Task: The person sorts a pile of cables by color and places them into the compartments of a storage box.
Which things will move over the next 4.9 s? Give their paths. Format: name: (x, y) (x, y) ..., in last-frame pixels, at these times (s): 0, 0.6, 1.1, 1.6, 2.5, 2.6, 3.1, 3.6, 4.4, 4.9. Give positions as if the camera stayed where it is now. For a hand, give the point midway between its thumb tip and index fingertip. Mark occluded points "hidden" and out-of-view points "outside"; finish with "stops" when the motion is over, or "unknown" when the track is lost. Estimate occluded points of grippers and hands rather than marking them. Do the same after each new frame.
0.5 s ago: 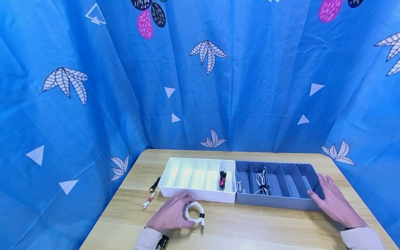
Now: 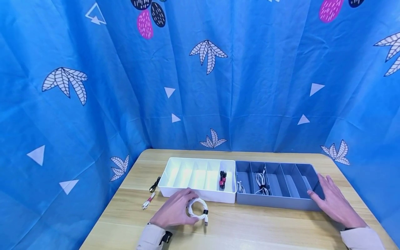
coiled white cable with black strap: (198, 209) (203, 205) (205, 202) (209, 198) (219, 192) (221, 191) (228, 189) (233, 187) (241, 186) (247, 184)
left hand: (196, 210) (201, 206) (203, 203) (206, 200) (217, 193) (219, 192) (225, 189) (230, 188) (239, 188) (244, 185)

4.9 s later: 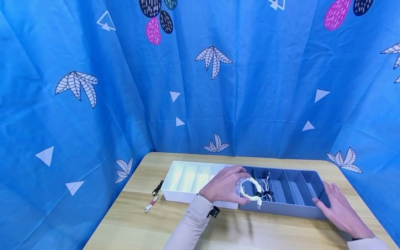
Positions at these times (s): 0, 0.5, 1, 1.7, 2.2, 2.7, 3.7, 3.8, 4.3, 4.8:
coiled white cable with black strap: (251, 189) (255, 188) (262, 187) (267, 186) (269, 186) (272, 186) (274, 188) (275, 188) (277, 190) (277, 191)
left hand: (248, 190) (253, 189) (260, 187) (264, 187) (267, 186) (269, 187) (273, 189) (274, 189) (276, 191) (276, 192)

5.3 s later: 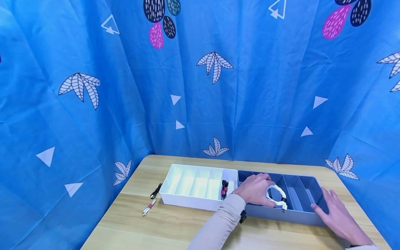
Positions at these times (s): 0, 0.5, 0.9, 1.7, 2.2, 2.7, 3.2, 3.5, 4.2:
left hand: (274, 197) (275, 197) (275, 197) (277, 197) (277, 196) (277, 194) (277, 191) (273, 191) (258, 188)

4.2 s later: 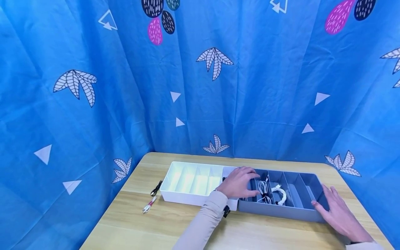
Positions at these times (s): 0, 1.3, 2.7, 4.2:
left hand: (258, 186) (215, 179) (163, 183) (152, 191)

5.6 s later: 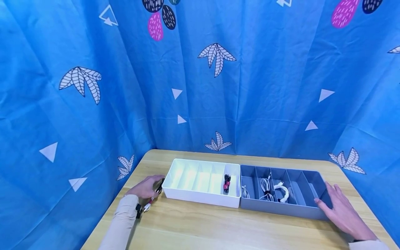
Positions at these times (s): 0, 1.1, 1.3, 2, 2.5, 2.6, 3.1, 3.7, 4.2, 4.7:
small black bundled cable: (160, 187) (161, 187) (161, 187) (159, 185) (157, 182) (156, 181) (158, 177) (161, 173) (164, 171) (168, 169)
left hand: (158, 186) (160, 188) (160, 187) (157, 187) (156, 183) (156, 182) (156, 178) (160, 174) (163, 172) (167, 171)

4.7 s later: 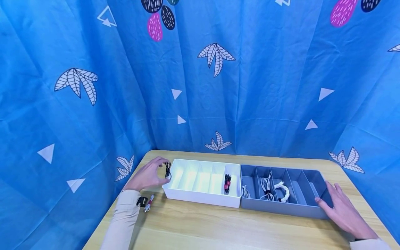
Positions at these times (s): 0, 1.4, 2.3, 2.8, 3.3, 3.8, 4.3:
small black bundled cable: (168, 170) (184, 169) (194, 169) (200, 170) (207, 171) (211, 174) (213, 177)
left hand: (167, 172) (183, 170) (194, 171) (200, 171) (206, 172) (210, 176) (213, 178)

